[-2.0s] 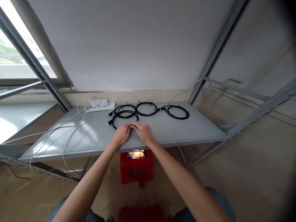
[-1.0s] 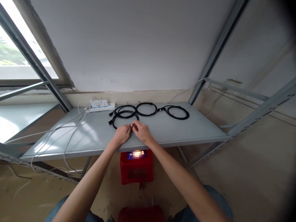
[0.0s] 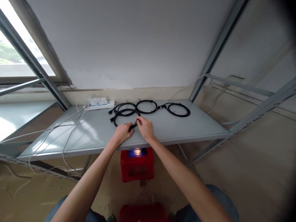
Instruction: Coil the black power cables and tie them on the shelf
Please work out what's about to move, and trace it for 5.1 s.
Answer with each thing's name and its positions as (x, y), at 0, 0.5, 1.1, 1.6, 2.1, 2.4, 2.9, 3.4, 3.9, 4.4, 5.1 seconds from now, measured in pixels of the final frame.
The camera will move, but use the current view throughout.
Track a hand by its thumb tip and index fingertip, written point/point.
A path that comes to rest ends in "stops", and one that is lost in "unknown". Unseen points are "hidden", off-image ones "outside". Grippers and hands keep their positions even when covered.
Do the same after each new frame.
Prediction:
right hand: (138, 120)/(134, 120) (135, 122)/(131, 124) (135, 123)/(132, 124) (134, 124)/(131, 125) (131, 124)/(130, 125) (133, 123)/(131, 125) (133, 123)/(132, 125) (133, 121)/(135, 124) (131, 122)/(134, 128) (133, 124)/(132, 126) (129, 125)/(130, 127)

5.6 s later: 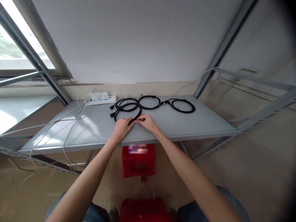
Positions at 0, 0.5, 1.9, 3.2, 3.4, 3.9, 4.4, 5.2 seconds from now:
left hand: (134, 122)/(132, 124) (134, 121)/(132, 121) (133, 121)/(134, 116) (134, 121)/(133, 121) (134, 121)/(133, 120) (135, 121)/(134, 119) (135, 121)/(135, 120) (134, 122)/(133, 122)

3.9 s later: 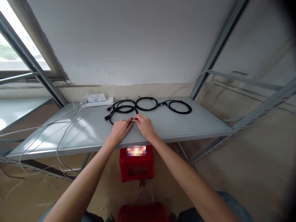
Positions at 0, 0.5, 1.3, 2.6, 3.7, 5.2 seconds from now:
right hand: (133, 118)/(133, 122) (133, 118)/(134, 120) (132, 118)/(136, 122) (134, 118)/(135, 120) (140, 122)/(136, 122) (137, 121)/(136, 122)

